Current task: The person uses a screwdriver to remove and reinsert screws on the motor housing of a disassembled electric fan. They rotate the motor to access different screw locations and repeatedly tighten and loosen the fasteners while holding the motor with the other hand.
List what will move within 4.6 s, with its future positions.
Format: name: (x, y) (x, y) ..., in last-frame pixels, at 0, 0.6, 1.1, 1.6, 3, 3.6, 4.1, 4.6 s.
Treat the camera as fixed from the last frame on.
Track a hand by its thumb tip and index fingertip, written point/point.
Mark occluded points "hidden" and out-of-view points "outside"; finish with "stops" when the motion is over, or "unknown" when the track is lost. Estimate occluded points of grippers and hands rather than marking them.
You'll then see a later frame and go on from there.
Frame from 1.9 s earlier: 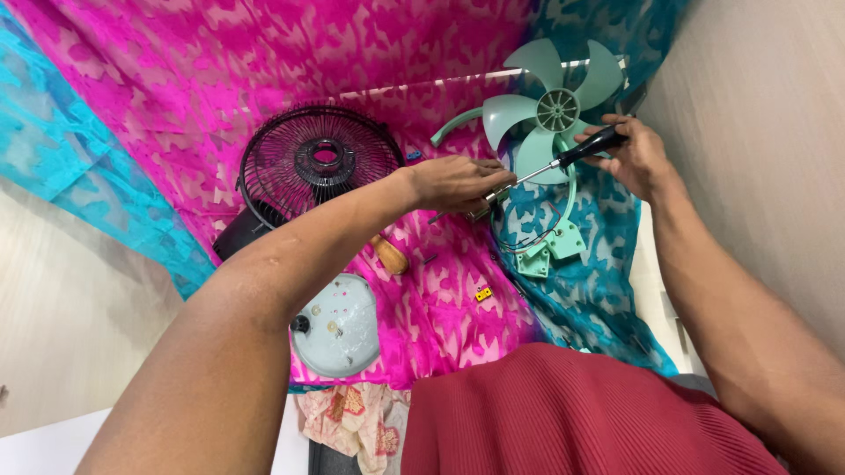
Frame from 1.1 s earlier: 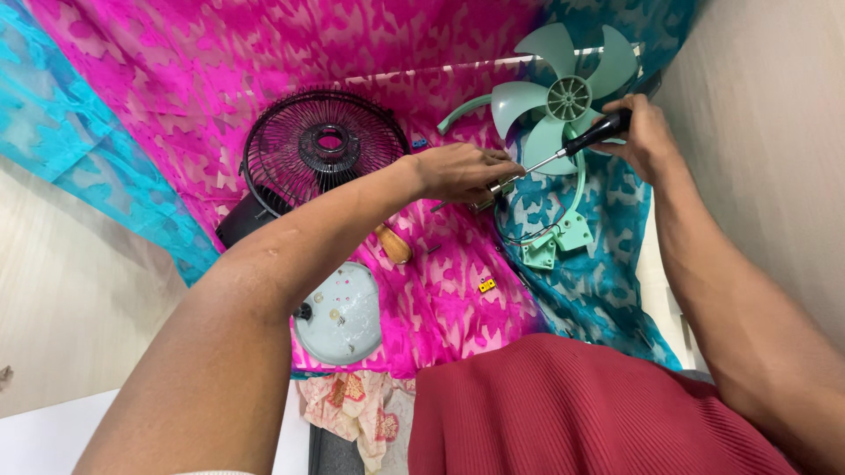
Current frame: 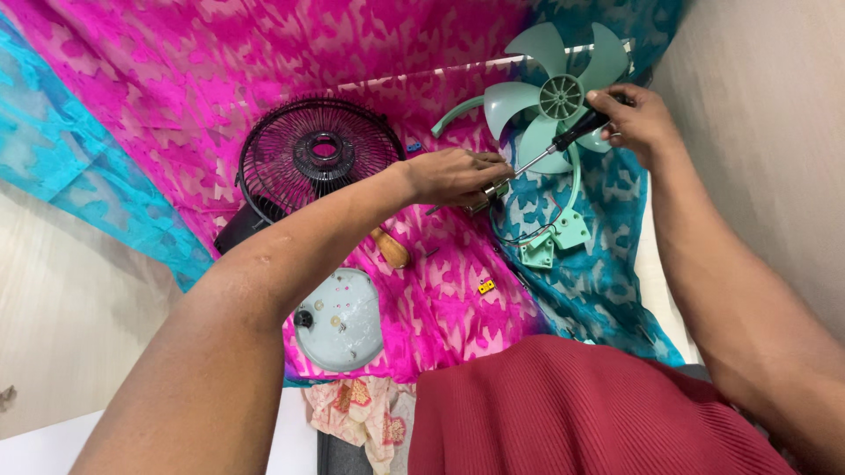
black-handled screwdriver: (560, 144) (564, 151) (555, 149) (551, 153) (547, 173) stops
left hand: (480, 197)/(514, 168) (480, 193)/(514, 165) (479, 202)/(514, 163) (479, 203)/(511, 165) (473, 213)/(462, 184) (474, 211)/(463, 182) (476, 216)/(469, 186) (482, 219)/(469, 184)
right hand: (595, 99)/(595, 101) (615, 99)/(594, 101) (600, 108)/(594, 94) (592, 117)/(585, 101) (581, 136)/(578, 141) (583, 137)/(579, 142) (594, 134)/(581, 142) (604, 139)/(584, 141)

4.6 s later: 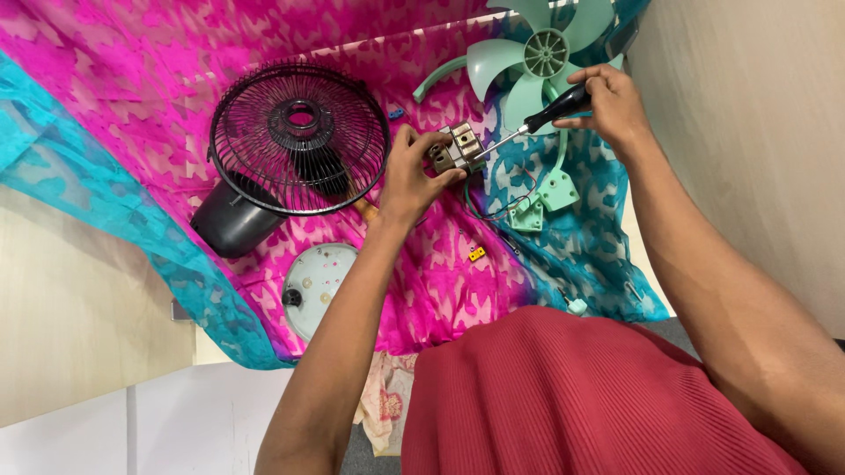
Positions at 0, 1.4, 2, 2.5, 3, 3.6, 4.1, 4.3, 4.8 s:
black-handled screwdriver: (532, 124) (515, 125) (517, 128) (519, 130) (524, 132) (539, 135) (536, 136) (533, 136) (526, 136)
metal fan motor: (456, 149) (437, 151) stops
left hand: (462, 176)/(447, 137) (420, 247)/(416, 237) (450, 247)/(460, 236) (460, 237)/(465, 229) (469, 245)/(466, 236) (421, 180)/(423, 179) (418, 163)/(414, 162) (419, 167)/(414, 166) (432, 168)/(427, 168)
right hand: (594, 78)/(572, 79) (565, 93)/(556, 95) (569, 96)/(557, 96) (572, 101)/(562, 104) (577, 102)/(567, 103) (594, 104)/(585, 103) (582, 111)/(581, 102) (579, 112)/(579, 103) (566, 116)/(572, 104)

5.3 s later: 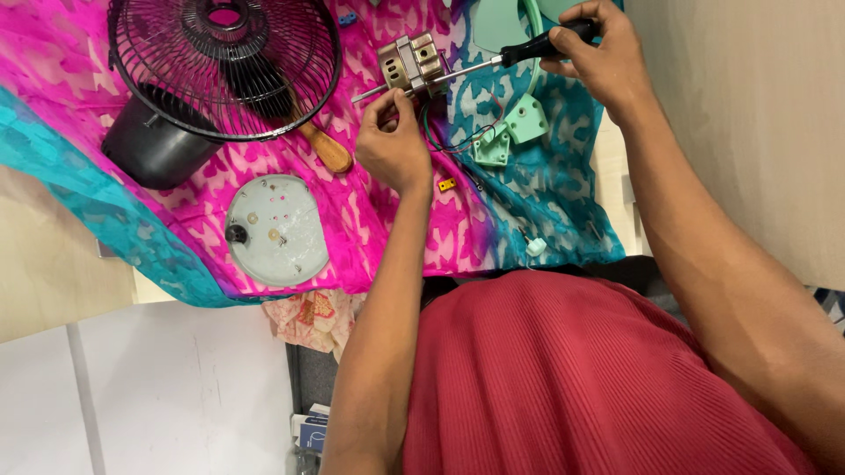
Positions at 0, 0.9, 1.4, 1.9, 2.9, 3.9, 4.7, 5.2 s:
black-handled screwdriver: (508, 55) (500, 56) (494, 61) (502, 57) (504, 47) (504, 51) (503, 39) (510, 44)
metal fan motor: (411, 65) (411, 65) (411, 65) (395, 65) (390, 65) (391, 66) (393, 65) (404, 59)
left hand: (398, 93)/(395, 92) (390, 90)/(386, 91) (387, 95)/(387, 94) (395, 86)/(393, 83) (414, 87)/(396, 85) (417, 89)/(396, 91) (417, 87)/(397, 89) (423, 85)/(404, 87)
right hand: (559, 34)/(567, 18) (552, 33)/(559, 18) (543, 42)/(551, 29) (556, 35)/(559, 25) (566, 11)/(564, 6) (570, 28)/(564, 15) outside (576, 7)/(575, 31)

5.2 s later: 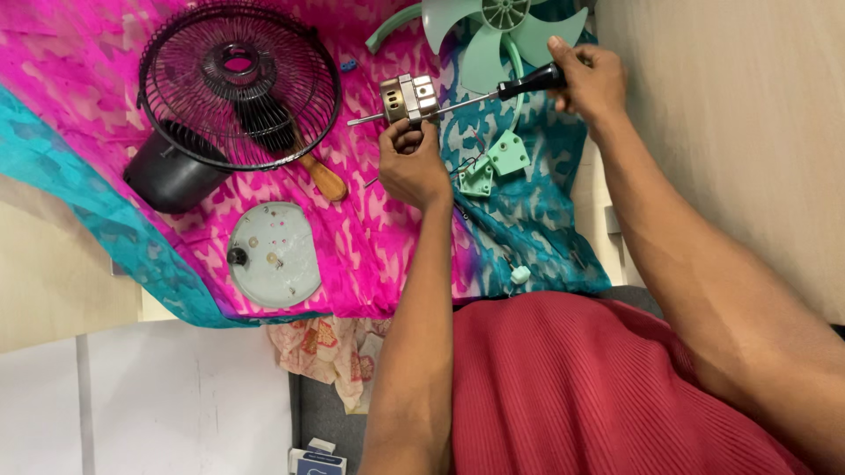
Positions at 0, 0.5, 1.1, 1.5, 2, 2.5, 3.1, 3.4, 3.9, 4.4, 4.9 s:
black-handled screwdriver: (504, 90) (511, 92) (511, 80) (517, 93) (520, 104) (520, 101) (522, 106) (521, 104) (524, 98) (524, 103) (526, 95)
metal fan motor: (409, 99) (416, 97) (422, 97) (423, 95) (426, 97) (426, 97) stops
left hand: (427, 123)/(410, 125) (434, 122)/(417, 124) (438, 124)/(420, 125) (440, 122)/(421, 122) (441, 122)/(430, 131) stops
right hand: (562, 58)/(563, 79) (577, 48)/(570, 71) (592, 32)/(573, 31) (586, 48)/(580, 80) (579, 73)/(568, 92) (583, 69)/(574, 93) (590, 69)/(563, 81) (588, 75)/(574, 93) (592, 66)/(580, 85) (594, 70)/(573, 77) (598, 54)/(575, 72)

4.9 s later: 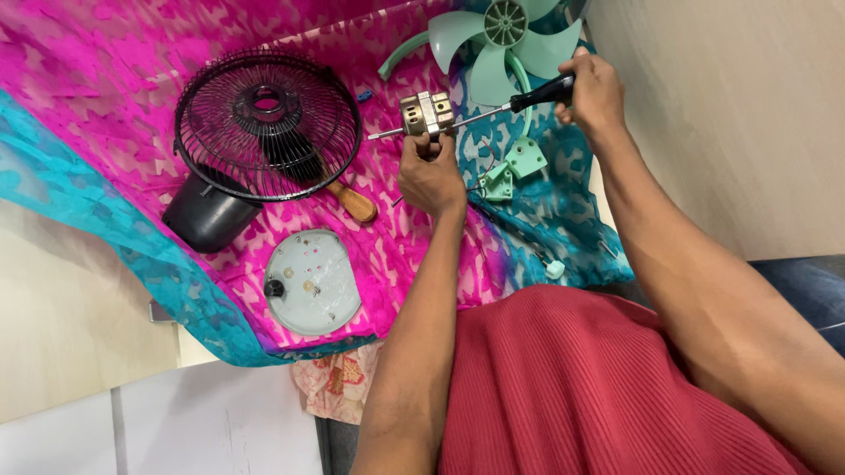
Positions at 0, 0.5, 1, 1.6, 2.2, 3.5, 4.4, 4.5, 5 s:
left hand: (443, 135)/(432, 145) (443, 134)/(430, 142) (431, 130)/(424, 129) (425, 129)/(420, 139) (424, 131)/(421, 145) (423, 137)/(417, 139) (425, 131)/(422, 146) stops

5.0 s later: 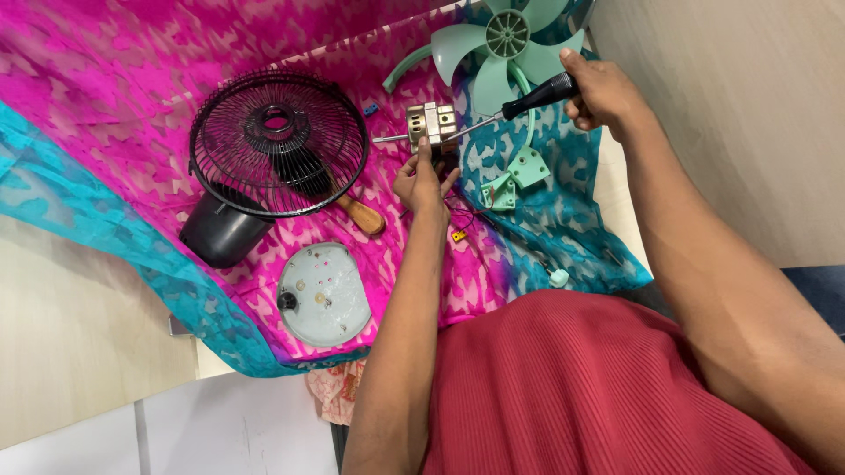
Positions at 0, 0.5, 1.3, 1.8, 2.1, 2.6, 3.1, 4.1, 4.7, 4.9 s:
right hand: (571, 55)/(567, 92) (580, 65)/(552, 97) (581, 67)/(555, 101) (583, 66)/(555, 104) (586, 58)/(555, 103) (585, 55)/(554, 105) stops

